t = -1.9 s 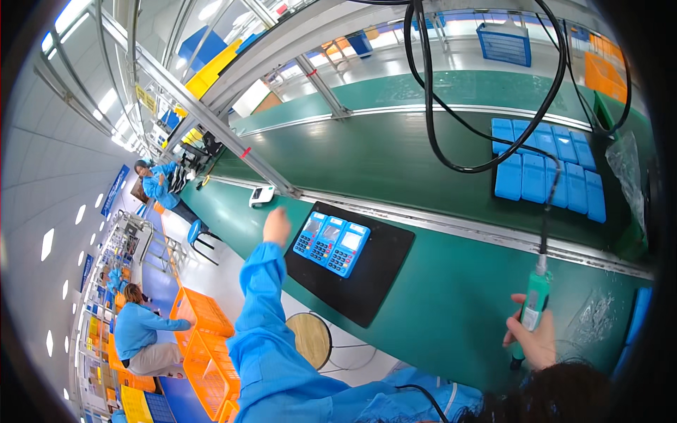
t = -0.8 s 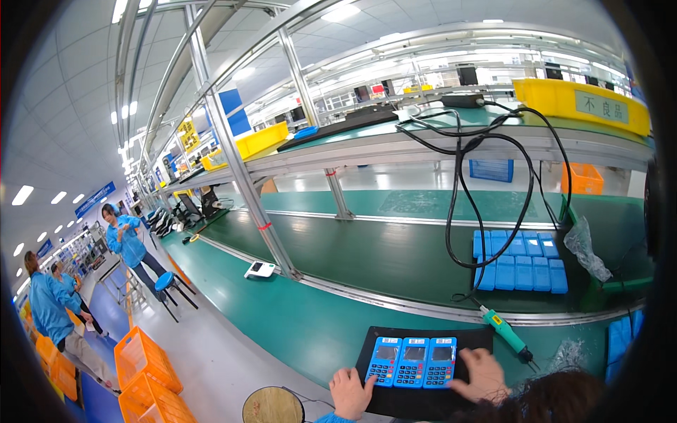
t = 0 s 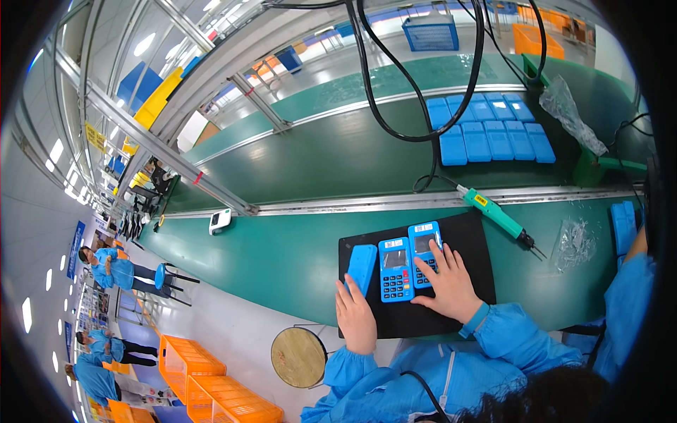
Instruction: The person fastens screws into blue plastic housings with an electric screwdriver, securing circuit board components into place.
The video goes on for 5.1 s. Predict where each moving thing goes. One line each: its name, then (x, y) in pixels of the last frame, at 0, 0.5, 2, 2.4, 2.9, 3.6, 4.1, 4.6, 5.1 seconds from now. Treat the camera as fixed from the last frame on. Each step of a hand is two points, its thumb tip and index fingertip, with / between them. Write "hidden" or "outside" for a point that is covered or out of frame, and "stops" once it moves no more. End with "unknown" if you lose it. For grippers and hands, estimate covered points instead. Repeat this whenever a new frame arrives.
green electric screwdriver: (497, 216) (497, 216) (497, 216) (497, 216) (497, 216) (497, 216) (497, 216) (497, 216) (514, 196)
blue keypad terminal housing: (361, 270) (358, 268) (383, 265) stops
blue keypad terminal housing: (426, 252) (439, 236) (446, 250) stops
left hand: (358, 301)/(349, 278) (353, 307)/(351, 277) (395, 320)/(356, 279) (390, 313)/(356, 275) (416, 297)/(384, 259) (467, 275)/(485, 279) (481, 277)/(496, 280) (459, 296)/(476, 300) (444, 291)/(436, 309)
right hand: (419, 301)/(420, 260) (442, 273)/(453, 235) (451, 308)/(454, 274) (496, 272)/(499, 253) unknown

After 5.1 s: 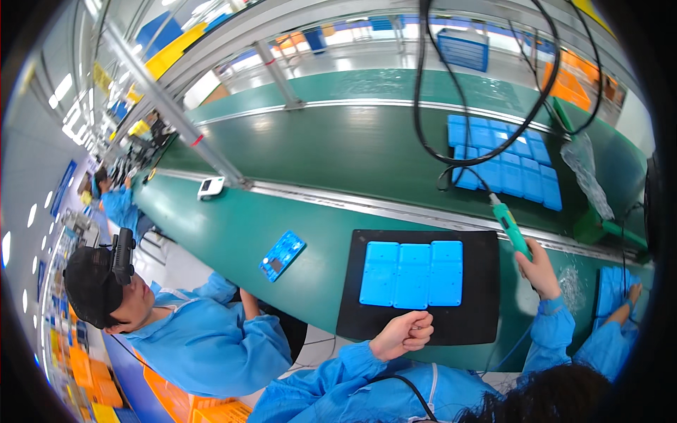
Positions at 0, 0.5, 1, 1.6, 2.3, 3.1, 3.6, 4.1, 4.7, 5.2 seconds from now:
green electric screwdriver: (514, 235) (495, 243) (375, 217) (295, 168) (300, 163) (339, 165) (369, 173) (366, 185) (310, 156) (297, 151)
left hand: (424, 311)/(413, 327) (419, 303)/(407, 326) (382, 289)/(386, 301) (380, 274)/(388, 277) (383, 274)/(389, 281) (382, 274)/(395, 281) (379, 263)/(376, 282) (384, 263)/(391, 277) (381, 267)/(397, 270) (389, 279)/(391, 276)
right hand: (516, 255)/(519, 239) (495, 269)/(491, 249) (448, 243)/(447, 219) (404, 225)/(406, 214) (401, 213)/(404, 216) (399, 197)/(407, 201) (390, 211)/(401, 206) (377, 223)/(389, 219) (407, 192)/(409, 195) (401, 201)/(403, 204)

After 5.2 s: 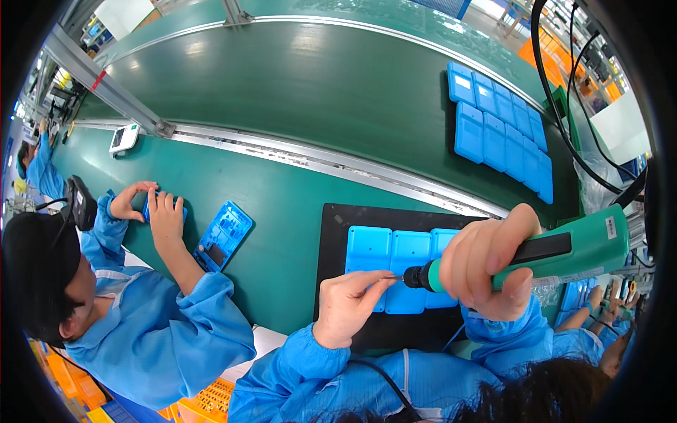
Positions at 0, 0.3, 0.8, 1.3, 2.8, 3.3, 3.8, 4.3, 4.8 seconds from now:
green electric screwdriver: (529, 255) (516, 259) (508, 235) (439, 203) (518, 235) (527, 239) (530, 242) (508, 208) (479, 201)
left hand: (386, 282)/(388, 277) (387, 282)/(388, 273) (358, 280)/(367, 272) (378, 270)/(387, 293) (385, 259)/(393, 268) (387, 258)/(392, 274) (393, 260)/(399, 277) (419, 275)/(436, 285) (426, 265)/(418, 287)
right hand: (531, 281)/(500, 252) (510, 286)/(484, 260) (475, 267)/(465, 233) (369, 213)/(384, 201) (511, 245)/(488, 222) (511, 255)/(490, 231) (517, 257)/(495, 233) (471, 210)/(465, 200) (412, 211)/(425, 201)

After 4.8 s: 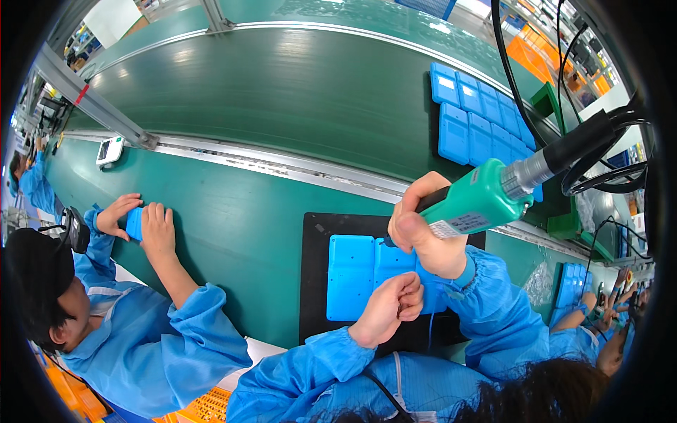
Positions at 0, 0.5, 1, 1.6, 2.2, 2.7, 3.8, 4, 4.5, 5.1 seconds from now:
green electric screwdriver: (462, 208) (442, 216) (547, 252) (547, 255) (519, 225) (495, 222) (564, 260) (560, 262) (565, 235) (526, 202)
handful of small screws: hidden hidden (396, 301) (401, 308) hidden hidden hidden hidden (421, 295) hidden
left hand: (412, 273)/(404, 295) (424, 277)/(422, 292) (407, 274)/(409, 288) (408, 276)/(416, 289) (423, 281)/(431, 299) (440, 263)/(435, 288) (427, 264)/(428, 284) (428, 265)/(427, 286) (426, 270)/(446, 271) (443, 265)/(444, 291)
right hand: (391, 221)/(406, 210) (368, 232)/(387, 218) (552, 269)/(519, 241) (539, 271)/(514, 246) (478, 225)/(478, 214) (435, 234)/(448, 221) (556, 279)/(535, 254) (551, 283)/(533, 257) (551, 240)/(533, 226) (488, 200)/(486, 196)

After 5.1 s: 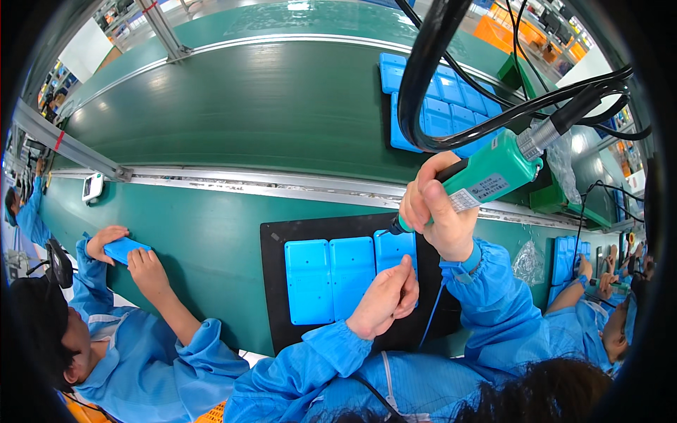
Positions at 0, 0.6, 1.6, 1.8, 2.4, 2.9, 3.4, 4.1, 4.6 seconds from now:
green electric screwdriver: (473, 182) (466, 179) (466, 185) (544, 213) (544, 240) (543, 218) (515, 203) (504, 206) (520, 217)
left hand: (406, 259)/(411, 286) (417, 264)/(429, 280) (418, 262)/(418, 285) (402, 257)/(407, 283) (404, 257)/(408, 276) (408, 269)/(423, 269) (410, 269)/(419, 282) (405, 263)/(408, 285) (400, 261)/(399, 285)
right hand: (422, 187)/(425, 182) (410, 187)/(417, 181) (399, 208)/(414, 192) (527, 217)/(501, 204) (523, 257)/(504, 234) (521, 224)/(504, 210) (474, 201)/(477, 195) (446, 210)/(457, 204) (471, 227)/(474, 213)

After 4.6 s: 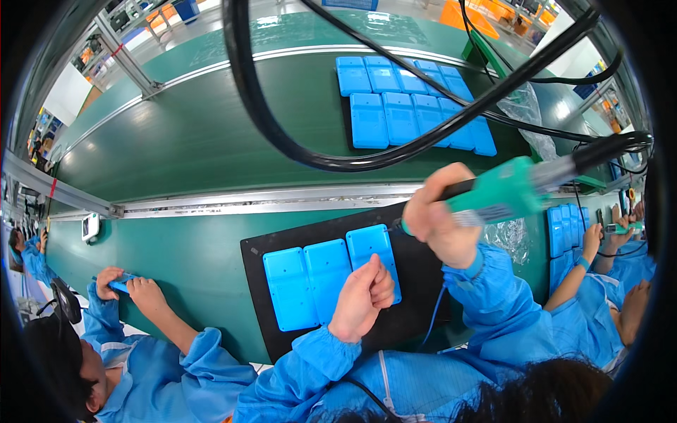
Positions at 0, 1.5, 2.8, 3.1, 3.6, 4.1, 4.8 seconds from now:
green electric screwdriver: (478, 197) (488, 249) (470, 247) (502, 264) (509, 282) (516, 290) (492, 277)
left hand: (374, 259)/(376, 284) (372, 291)/(391, 307) (377, 279)/(390, 292) (371, 283)/(375, 302) (378, 289)/(388, 289) (381, 294)/(393, 297) (375, 302)/(389, 313)
right hand: (421, 217)/(427, 201) (448, 264)/(446, 242) (411, 268)/(421, 248) (480, 286)/(461, 258) (487, 312)/(468, 279) (496, 320)/(478, 285) (477, 297)/(455, 266)

